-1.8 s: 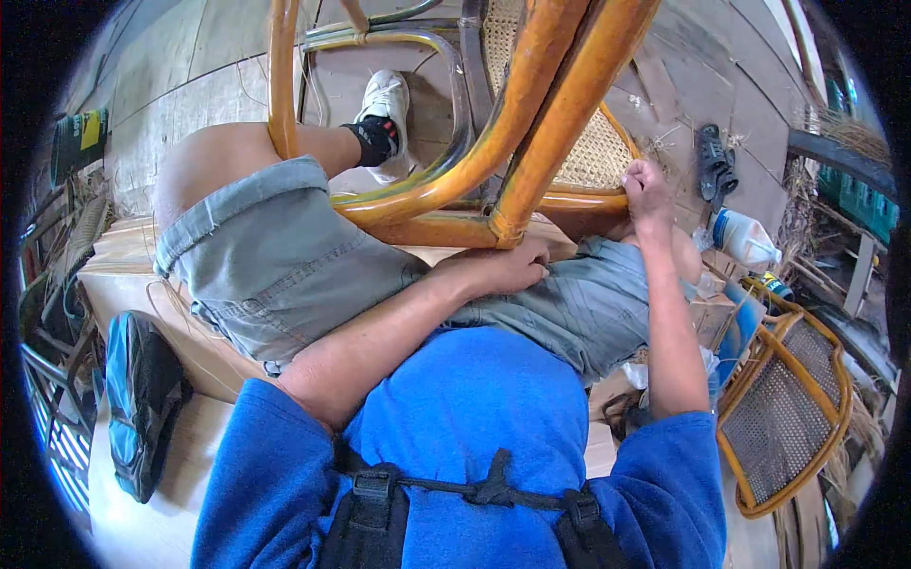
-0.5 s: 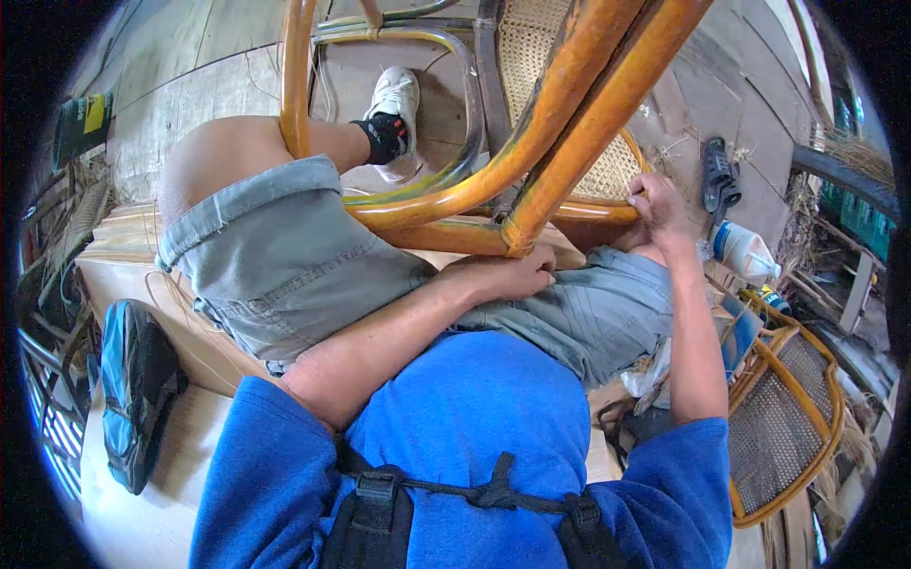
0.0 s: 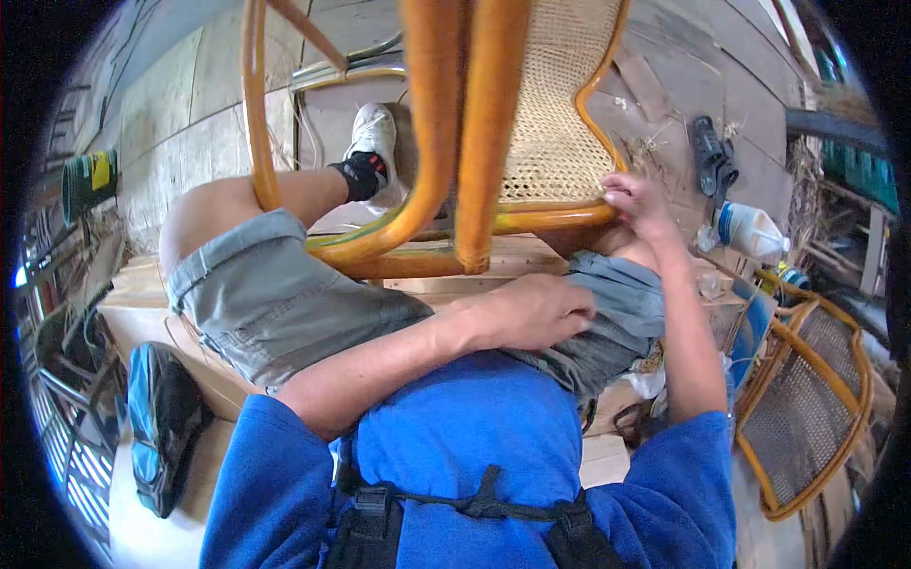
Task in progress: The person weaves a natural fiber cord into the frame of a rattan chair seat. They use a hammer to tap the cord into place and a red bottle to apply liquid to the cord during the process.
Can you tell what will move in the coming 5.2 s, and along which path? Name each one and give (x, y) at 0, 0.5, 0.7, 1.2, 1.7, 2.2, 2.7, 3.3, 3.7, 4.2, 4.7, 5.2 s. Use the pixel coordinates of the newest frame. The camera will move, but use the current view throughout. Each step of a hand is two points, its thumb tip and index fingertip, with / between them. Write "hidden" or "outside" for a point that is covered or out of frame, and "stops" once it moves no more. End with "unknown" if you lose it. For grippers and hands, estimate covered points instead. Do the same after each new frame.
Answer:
rattan chair with woven cane panel: (530, 107) (514, 101) (510, 105) (504, 107) (508, 94) stops
black-handled hammer: hidden hidden hidden hidden hidden hidden hidden (567, 424) (648, 415) (653, 286) (662, 267) (652, 259)
thin natural fiber cord: hidden hidden hidden (660, 183) (665, 186) (668, 188) (675, 179) (650, 142) (647, 151) (646, 146) (654, 141) (658, 141)
left hand: (582, 322)/(585, 316) (613, 169)/(607, 167) (609, 178)/(604, 175) (631, 187)/(621, 187) (633, 188)/(625, 187) (634, 191)/(626, 190) (633, 190)/(630, 193) (635, 171)/(625, 179) (631, 178)/(624, 185) (630, 176)/(626, 183) stops
right hand: (610, 196)/(604, 187) (608, 189)/(606, 180) (600, 192)/(601, 180) (608, 193)/(608, 187) (612, 195)/(609, 195) (611, 201)/(611, 200) (662, 233)/(665, 217) (594, 386)/(601, 377) (667, 390)/(682, 379) (648, 258)/(641, 281) (659, 237)/(651, 261) (646, 251)/(637, 276)

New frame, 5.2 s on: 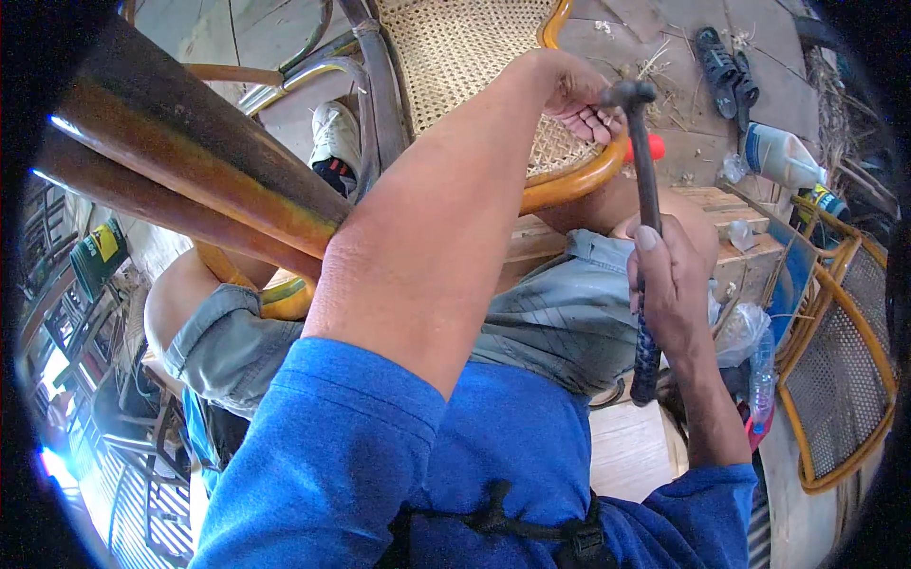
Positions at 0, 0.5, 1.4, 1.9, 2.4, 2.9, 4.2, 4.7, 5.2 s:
rattan chair with woven cane panel: (434, 64) (434, 64) (434, 64) outside outside outside outside (465, 20) (463, 30)
black-handled hammer: (651, 235) (634, 263) hidden hidden hidden hidden hidden hidden hidden
red squeeze bottle: (646, 148) (646, 148) (646, 148) (646, 148) (646, 148) (646, 148) (646, 148) (646, 148) (684, 159)
thin natural fiber cord: (648, 67) (639, 79) (677, 118) (709, 159) stops
right hand: (640, 228)/(634, 256) (623, 233)/(625, 263) (605, 358)/(611, 355) (691, 135)/(697, 132) (593, 100)/(569, 97) (600, 86)/(580, 90) (669, 145)/(689, 127) (695, 148)/(688, 146) (626, 144)/(631, 148)

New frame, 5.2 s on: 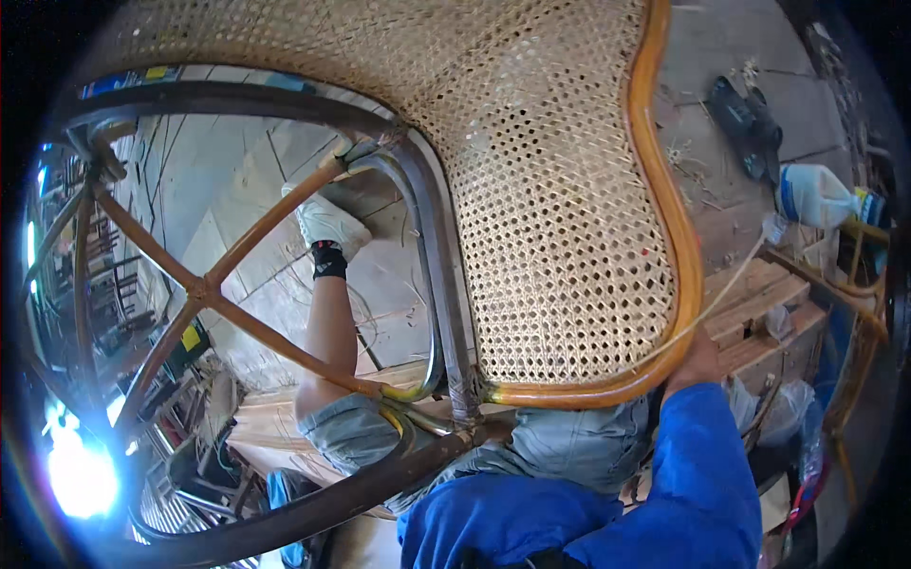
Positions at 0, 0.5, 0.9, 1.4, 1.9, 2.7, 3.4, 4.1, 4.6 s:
red squeeze bottle: (713, 250) (754, 258) (803, 344) (808, 376) (822, 390) (709, 411) (674, 413) (646, 422) (720, 418)
thin natural fiber cord: (705, 313) (705, 313) (734, 294) hidden hidden (535, 314) (536, 302) (592, 302) (594, 302)
left hand: (122, 504)/(100, 489) (303, 526)/(230, 493) (704, 353)/(691, 316) (696, 339)/(696, 311) (654, 324)/(646, 309) (607, 346)/(603, 342) (615, 346)/(610, 343) (621, 336)/(617, 330) (623, 335)/(614, 327)
right hand: (665, 235)/(671, 237) (761, 248)/(752, 244) (824, 345)/(808, 308) (833, 386)/(830, 327) (837, 396)/(844, 336) (706, 384)/(750, 334) (668, 383)/(715, 334) (650, 390)/(676, 361) (724, 385)/(762, 345)

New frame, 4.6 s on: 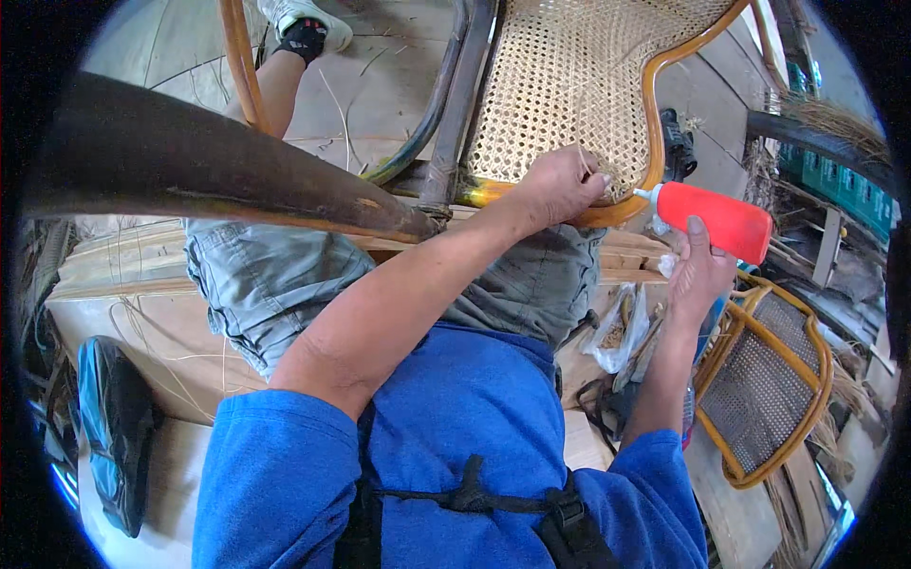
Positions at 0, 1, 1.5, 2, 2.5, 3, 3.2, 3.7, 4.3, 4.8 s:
red squeeze bottle: (710, 220) (716, 217) (702, 209) (717, 218) (694, 213) (713, 219) (723, 218) (693, 208) (715, 207) (702, 197)
right hand: (696, 218)/(715, 205) (691, 207)/(708, 201) (682, 207)/(698, 197) (686, 209)/(708, 202) (670, 214)/(688, 202) (679, 209)/(706, 197) (704, 214)/(718, 205) (670, 209)/(690, 197) (699, 207)/(712, 198) (685, 196)/(697, 187)

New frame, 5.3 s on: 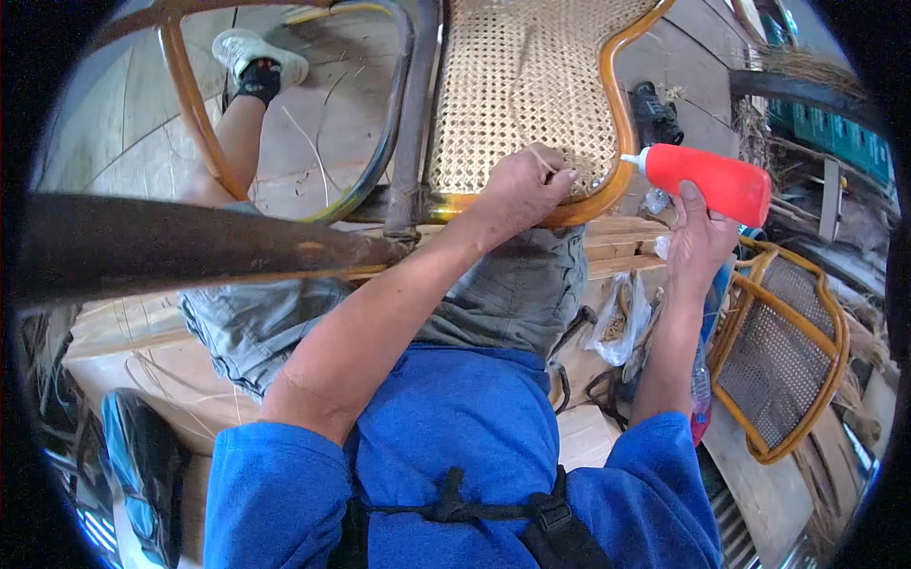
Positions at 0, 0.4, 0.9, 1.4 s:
red squeeze bottle: (705, 182) (697, 177) (684, 167) (710, 190)
thin natural fiber cord: (524, 139) (484, 128) stops
right hand: (688, 182)/(703, 170) (687, 178)/(700, 165) (656, 172)/(677, 156) (681, 185)/(695, 176)

